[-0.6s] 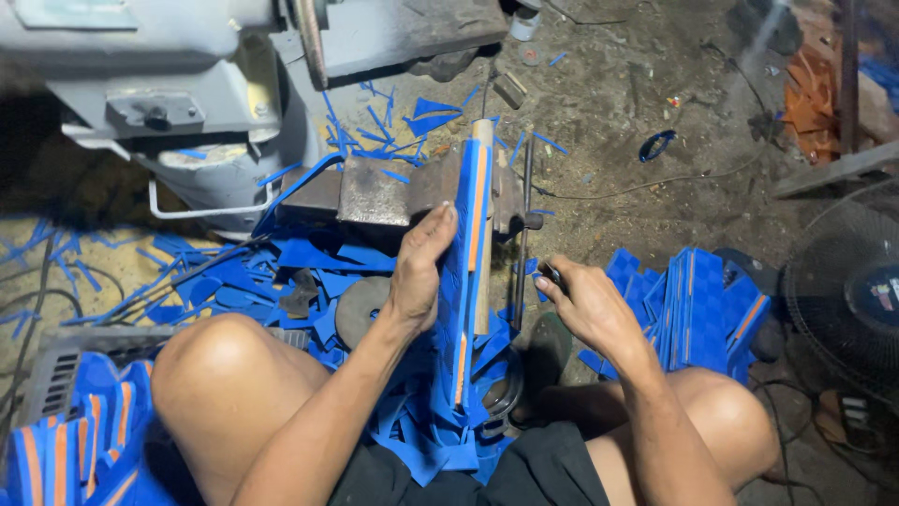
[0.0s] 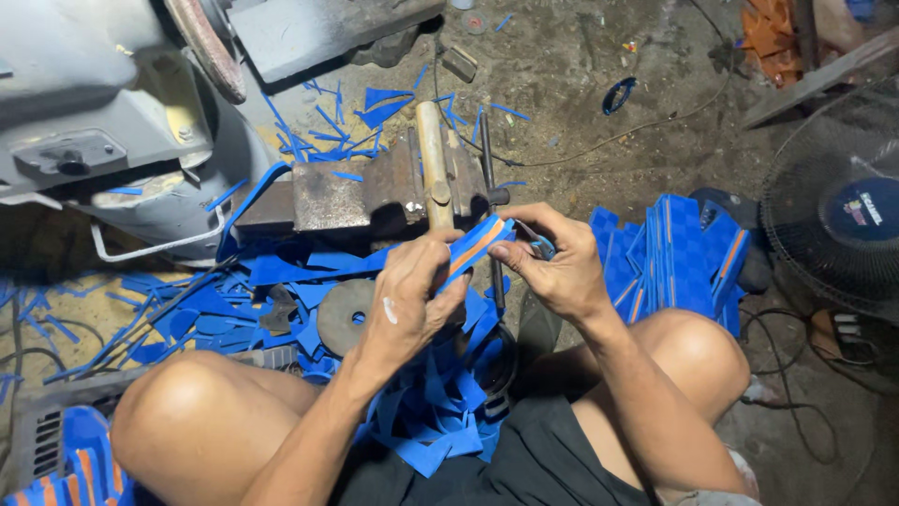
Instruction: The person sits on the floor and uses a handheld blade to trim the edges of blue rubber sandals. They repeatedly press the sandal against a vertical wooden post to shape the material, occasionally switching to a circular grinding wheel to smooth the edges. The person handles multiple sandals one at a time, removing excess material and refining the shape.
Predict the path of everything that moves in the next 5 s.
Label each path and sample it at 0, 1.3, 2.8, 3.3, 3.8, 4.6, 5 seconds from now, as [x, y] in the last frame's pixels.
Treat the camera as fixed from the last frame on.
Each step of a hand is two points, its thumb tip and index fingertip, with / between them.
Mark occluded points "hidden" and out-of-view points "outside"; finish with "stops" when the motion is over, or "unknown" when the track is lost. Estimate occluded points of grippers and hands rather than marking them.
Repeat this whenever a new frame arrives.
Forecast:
blue rubber sandal piece with orange stripe: [464, 261] [460, 273] [436, 277] [445, 254] stops
small blade with blue handle: [535, 243] [494, 237] [478, 269] [496, 230] [467, 224] hidden hidden
left hand: [465, 278]/[452, 253] [470, 285]/[455, 244] [415, 220]/[422, 204] [416, 271]/[437, 279] stops
right hand: [491, 247]/[499, 220] [500, 247]/[485, 234] [449, 279]/[455, 261] [476, 235]/[496, 233] [466, 232]/[466, 225] [464, 234]/[468, 232] [461, 233]/[467, 232]

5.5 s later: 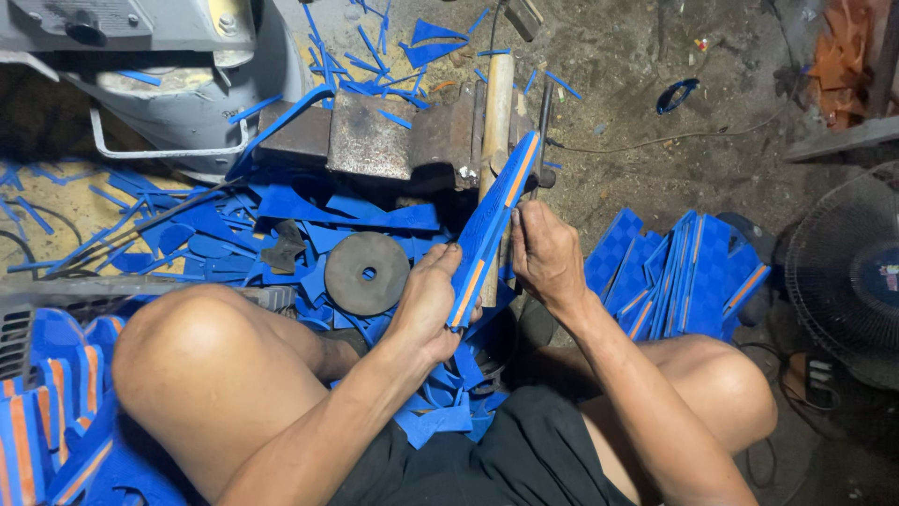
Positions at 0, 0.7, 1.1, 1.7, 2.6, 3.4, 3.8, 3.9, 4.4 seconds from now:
blue rubber sandal piece with orange stripe: [493, 229] [490, 228] [487, 226] [498, 213] [524, 214] [508, 185] [510, 200] [508, 202] [490, 199]
small blade with blue handle: hidden hidden hidden [505, 319] [542, 320] [496, 275] [487, 277] hidden hidden
left hand: [457, 246]/[470, 252] [453, 244]/[465, 253] [452, 243]/[464, 254] [455, 233]/[471, 243] [468, 228]/[488, 239] [445, 210]/[467, 217] [449, 224]/[469, 232] [451, 229]/[467, 236] [444, 234]/[456, 246]
right hand: [512, 217]/[520, 217] [504, 220]/[503, 220] [497, 226]/[493, 224] [491, 240]/[474, 251] [512, 267]/[500, 288] [489, 282]/[492, 269] [482, 286]/[490, 275] [482, 284]/[492, 275] [491, 277]/[493, 265]

